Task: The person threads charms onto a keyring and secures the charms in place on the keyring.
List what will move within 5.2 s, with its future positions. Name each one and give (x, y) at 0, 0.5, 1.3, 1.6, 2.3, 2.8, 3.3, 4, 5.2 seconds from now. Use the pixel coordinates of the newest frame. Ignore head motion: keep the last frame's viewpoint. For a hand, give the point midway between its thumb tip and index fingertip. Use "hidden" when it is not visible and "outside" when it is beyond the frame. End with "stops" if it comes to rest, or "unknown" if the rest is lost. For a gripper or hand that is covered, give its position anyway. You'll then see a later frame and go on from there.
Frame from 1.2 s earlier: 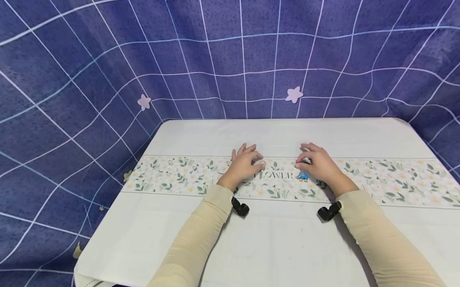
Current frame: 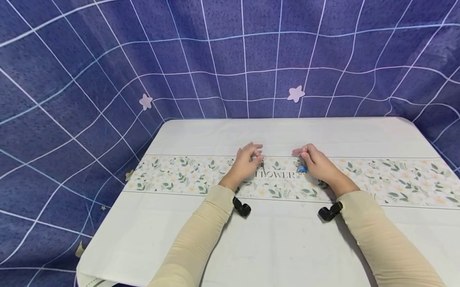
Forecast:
silver key with small ring: (262, 165) (263, 161) (261, 154) (262, 154) (262, 148) (263, 139) (265, 138) (265, 141) (270, 139)
keyring with blue charm: (302, 167) (299, 162) (294, 159) (293, 157) (285, 137) (285, 132) (282, 131) (279, 132) (279, 133)
left hand: (257, 157) (256, 154) (255, 149) (256, 147) (260, 140) (262, 128) (264, 128) (266, 130) (266, 132)
right hand: (297, 154) (298, 151) (292, 146) (287, 144) (280, 132) (279, 125) (277, 126) stops

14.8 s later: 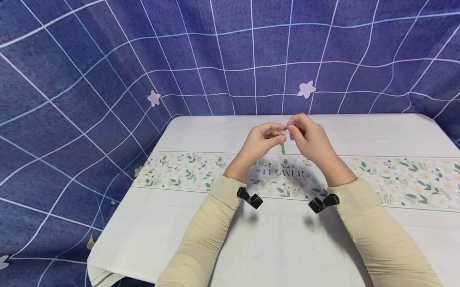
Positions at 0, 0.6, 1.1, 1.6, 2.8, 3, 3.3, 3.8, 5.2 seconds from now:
silver key with small ring: (282, 142) (283, 141) (282, 142) (283, 142) (281, 143) (281, 143) (280, 143) (280, 143) (274, 134)
left hand: (281, 133) (280, 133) (281, 132) (280, 132) (280, 134) (279, 135) (279, 135) (279, 136) (271, 137)

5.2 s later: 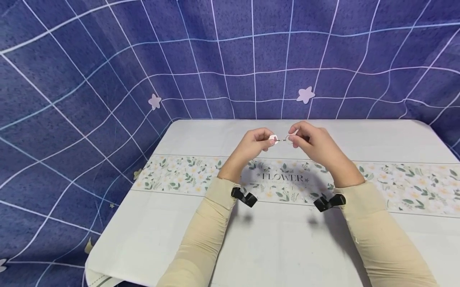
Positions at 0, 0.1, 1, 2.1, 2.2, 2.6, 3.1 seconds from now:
silver key with small ring: (274, 139) (273, 139) (271, 140) (269, 156) (269, 157) (269, 163) (269, 164)
keyring with blue charm: (290, 138) (290, 138) (299, 139) (289, 157) (289, 158) (289, 165) (289, 166)
left hand: (271, 141) (270, 141) (264, 140) (263, 155) (264, 156) (263, 162) (265, 163)
right hand: (285, 135) (286, 136) (288, 140) (286, 156) (286, 157) (285, 164) (285, 165)

